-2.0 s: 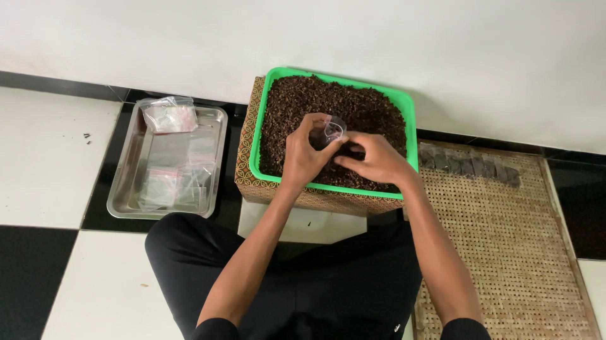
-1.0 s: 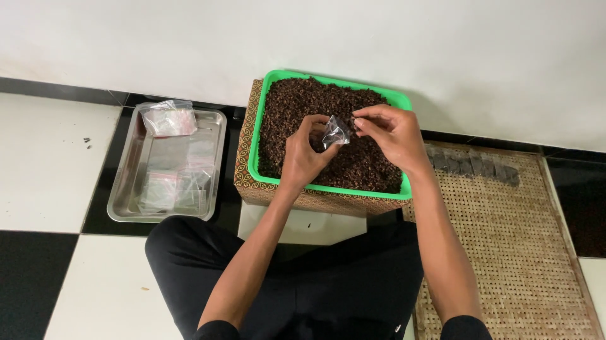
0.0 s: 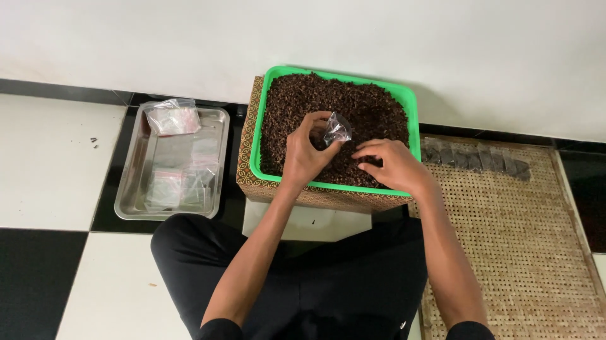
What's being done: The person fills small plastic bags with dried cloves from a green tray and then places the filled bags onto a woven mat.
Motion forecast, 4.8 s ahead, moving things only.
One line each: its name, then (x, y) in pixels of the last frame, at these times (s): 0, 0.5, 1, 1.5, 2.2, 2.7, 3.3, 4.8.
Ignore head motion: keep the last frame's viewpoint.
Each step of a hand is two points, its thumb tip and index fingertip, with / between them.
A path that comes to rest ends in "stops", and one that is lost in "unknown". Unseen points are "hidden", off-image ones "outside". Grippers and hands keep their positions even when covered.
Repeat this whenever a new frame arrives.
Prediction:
small clear zip bag of cloves: (336, 130) (338, 131) (337, 132) (335, 133) (342, 138) (340, 142) (338, 139) (335, 144)
left hand: (342, 141)/(329, 114) (344, 143)/(332, 115) (343, 142)/(332, 116) (339, 142)/(330, 112) (329, 126)/(332, 124) (331, 128)/(336, 125) (328, 127)/(334, 125) (338, 136)/(334, 133)
right hand: (362, 166)/(355, 157) (364, 128)/(362, 115) (346, 122)/(343, 109) (343, 144)/(344, 125) (360, 133)/(357, 128) (354, 138)/(352, 133) (343, 150)/(341, 143) (342, 137)/(348, 128)

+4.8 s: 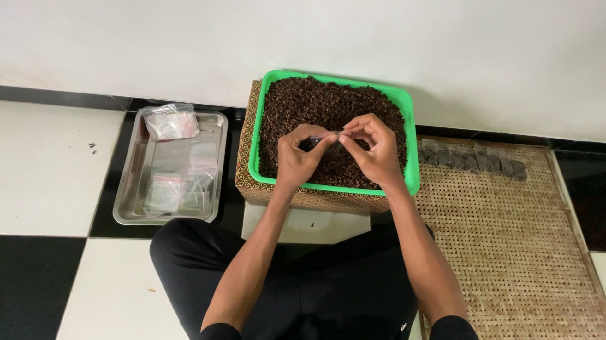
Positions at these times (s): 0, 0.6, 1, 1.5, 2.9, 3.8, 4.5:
right hand: (339, 137)/(345, 129) (339, 135)/(347, 128) (342, 132)/(358, 134) (348, 135)/(356, 131) (347, 136)/(359, 135) (339, 143)/(340, 136) (345, 139)/(343, 138)

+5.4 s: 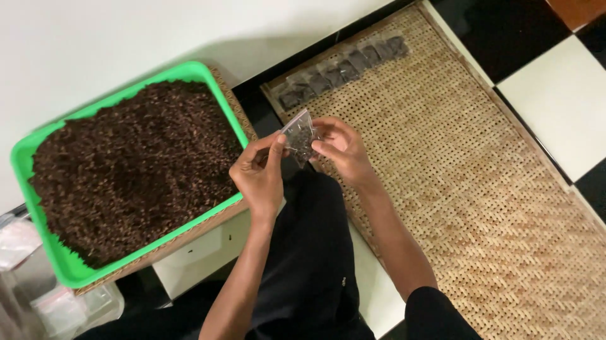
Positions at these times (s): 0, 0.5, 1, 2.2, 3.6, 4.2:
small clear zip bag of cloves: (299, 138) (370, 85) (408, 47) (402, 40) stops
left hand: (284, 137)/(281, 135) (345, 120)/(337, 112) (364, 154)/(365, 151) (362, 190)/(364, 186) (36, 315)/(38, 307) (37, 312)/(46, 302)
right hand: (310, 146)/(312, 124) (369, 103)/(371, 101) (413, 60)/(412, 61) (405, 98)/(402, 97) (90, 294)/(96, 280) (107, 267)/(105, 261)

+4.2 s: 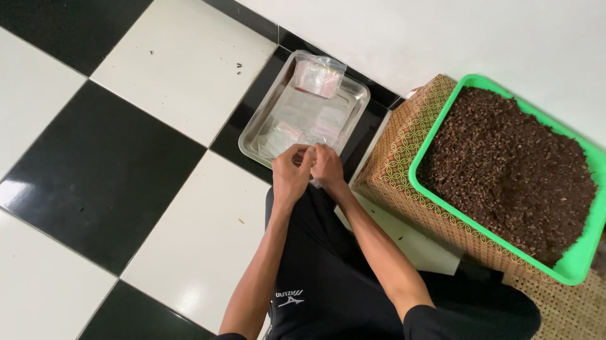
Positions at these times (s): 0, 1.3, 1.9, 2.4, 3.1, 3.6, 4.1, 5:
empty small clear zip bag: (324, 142) (451, 183) (520, 209) (505, 222) (503, 221) (500, 224) (505, 222) (528, 212)
left hand: (310, 151)/(313, 150) (443, 185)/(446, 207) (527, 230)/(535, 232) (510, 239)/(509, 225) (497, 239)/(496, 222) (492, 241)/(498, 238) (492, 232)/(496, 229) (499, 218)/(490, 222)
right hand: (309, 158)/(314, 154) (433, 208)/(445, 197) (518, 228)/(524, 222) (504, 219)/(497, 219) (489, 219)/(491, 219) (476, 221)/(481, 227) (479, 222)/(481, 220) (505, 222)/(504, 224)

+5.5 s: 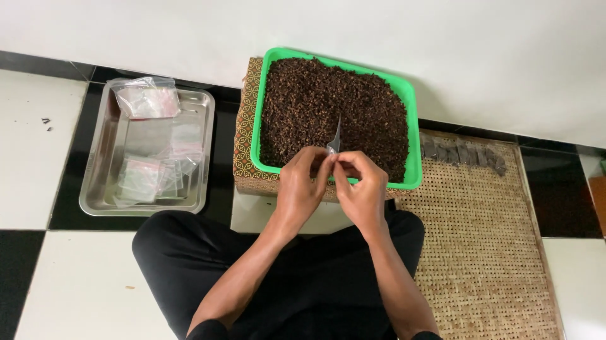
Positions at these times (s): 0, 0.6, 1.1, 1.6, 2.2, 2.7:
empty small clear zip bag: (335, 141) (339, 143) (342, 144) (323, 142) (321, 150) (328, 149)
left hand: (334, 157)/(331, 156) (332, 159)/(332, 160) (328, 159)/(327, 164) (318, 162)/(314, 172) (320, 172)/(310, 183) (331, 181)/(334, 131)
right hand: (335, 161)/(333, 161) (338, 164)/(337, 158) (341, 157)/(338, 155) (329, 159)/(323, 155) (339, 155)/(335, 150) (335, 155)/(329, 146)

